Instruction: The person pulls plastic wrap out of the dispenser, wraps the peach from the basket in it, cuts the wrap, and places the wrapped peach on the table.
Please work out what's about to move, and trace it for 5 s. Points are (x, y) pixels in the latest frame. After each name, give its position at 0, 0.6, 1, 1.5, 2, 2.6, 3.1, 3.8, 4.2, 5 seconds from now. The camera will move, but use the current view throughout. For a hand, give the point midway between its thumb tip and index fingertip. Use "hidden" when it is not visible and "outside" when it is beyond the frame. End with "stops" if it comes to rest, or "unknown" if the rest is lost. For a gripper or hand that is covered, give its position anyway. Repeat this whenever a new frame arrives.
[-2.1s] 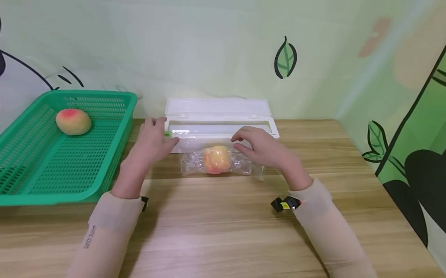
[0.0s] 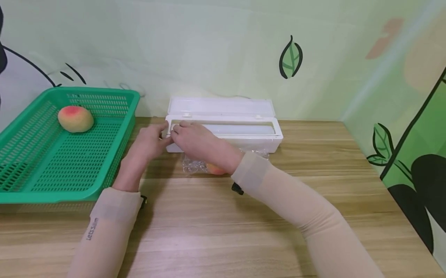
yellow-pink peach: (215, 168) (215, 168) (215, 168) (215, 168) (215, 168) (223, 158) (222, 157) (226, 168) (226, 163) (225, 156)
clear plastic wrap sheet: (206, 167) (206, 167) (206, 167) (206, 167) (206, 167) (216, 159) (216, 159) (224, 170) (225, 166) (224, 159)
left hand: (174, 130) (177, 135) (177, 135) (174, 131) (177, 133) (175, 131) (181, 125) (209, 175) (211, 159) (215, 151)
right hand: (180, 140) (186, 140) (195, 140) (236, 140) (270, 138) (222, 161) (220, 156) (220, 166) (219, 160) (219, 153)

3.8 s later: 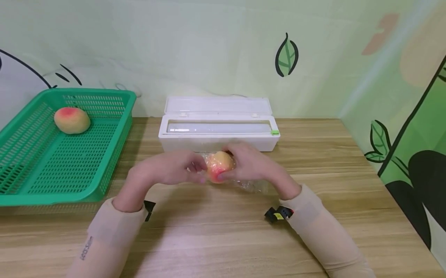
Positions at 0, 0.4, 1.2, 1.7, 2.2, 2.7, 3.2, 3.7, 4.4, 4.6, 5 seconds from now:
yellow-pink peach: (220, 167) (219, 161) (217, 155) (217, 153) (218, 149) (210, 135) (212, 132) (217, 133) (219, 133) (220, 134) (221, 137)
clear plastic wrap sheet: (222, 169) (223, 165) (221, 159) (220, 157) (221, 153) (212, 136) (212, 132) (216, 132) (218, 133) (219, 133) (220, 136)
left hand: (206, 175) (207, 159) (212, 150) (210, 147) (211, 142) (202, 132) (206, 131) (209, 133) (210, 135) stops
right hand: (217, 165) (216, 159) (216, 153) (215, 150) (216, 144) (227, 138) (229, 133) (231, 131) (225, 128) stops

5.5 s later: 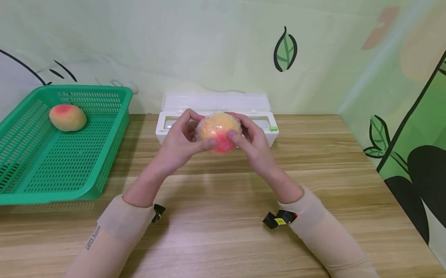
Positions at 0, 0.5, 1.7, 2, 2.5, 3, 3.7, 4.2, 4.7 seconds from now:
yellow-pink peach: (220, 132) (223, 135) (220, 136) (225, 143) (261, 154) (311, 156) (336, 147) stops
clear plastic wrap sheet: (220, 132) (223, 135) (220, 136) (225, 143) (260, 155) (310, 157) (334, 148) stops
left hand: (211, 133) (215, 132) (216, 133) (218, 133) (199, 145) (135, 131) (165, 124) (179, 125) (183, 123)
right hand: (224, 124) (224, 127) (215, 138) (220, 142) (253, 154) (300, 152) (325, 141) (323, 139) (283, 127)

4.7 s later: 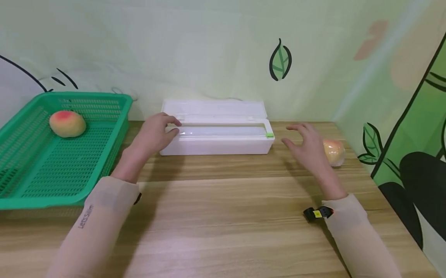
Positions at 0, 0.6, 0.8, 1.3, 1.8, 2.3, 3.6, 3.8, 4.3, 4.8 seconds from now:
clear plastic wrap sheet: hidden (217, 133) (217, 133) (218, 131) (219, 127) (218, 126) (216, 125) stops
left hand: (181, 130) (177, 132) (177, 132) (180, 134) (179, 129) (179, 125) (177, 122) (176, 120) (173, 118) (171, 115)
right hand: (279, 134) (254, 135) (254, 134) (255, 129) (256, 123) (254, 121) (254, 122) (254, 121) (255, 118) (257, 116)

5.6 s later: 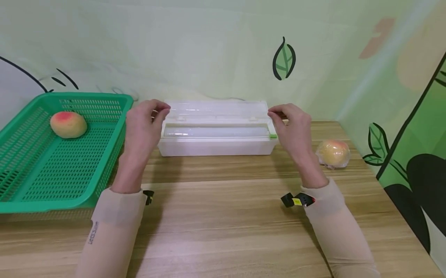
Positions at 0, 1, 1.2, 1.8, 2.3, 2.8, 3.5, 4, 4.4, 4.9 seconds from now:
clear plastic wrap sheet: (219, 121) (219, 125) (219, 126) (220, 128) (220, 130) (221, 131) (222, 133) (223, 137) (223, 141) (225, 147)
left hand: (170, 111) (167, 115) (166, 116) (164, 119) (161, 122) (159, 122) (157, 127) (153, 137) (151, 142) (155, 152)
right hand: (264, 114) (269, 120) (270, 122) (273, 125) (276, 129) (280, 130) (286, 134) (289, 138) (294, 145) (295, 155)

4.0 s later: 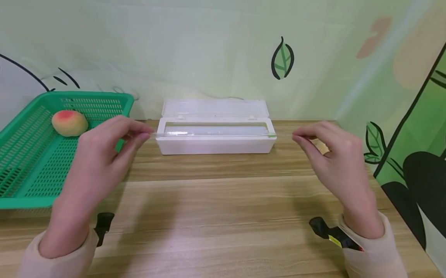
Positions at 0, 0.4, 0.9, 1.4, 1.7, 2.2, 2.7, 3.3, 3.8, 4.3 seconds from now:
clear plastic wrap sheet: (221, 135) (221, 140) (223, 146) (224, 157) (222, 161) (219, 168) (218, 172) (217, 175) stops
left hand: (153, 135) (151, 140) (155, 150) (170, 159) (173, 167) (177, 181) (177, 195) (177, 202) (178, 199) (172, 168)
right hand: (286, 137) (291, 143) (292, 153) (283, 159) (271, 166) (263, 180) (265, 196) (260, 197) (259, 189) (254, 159)

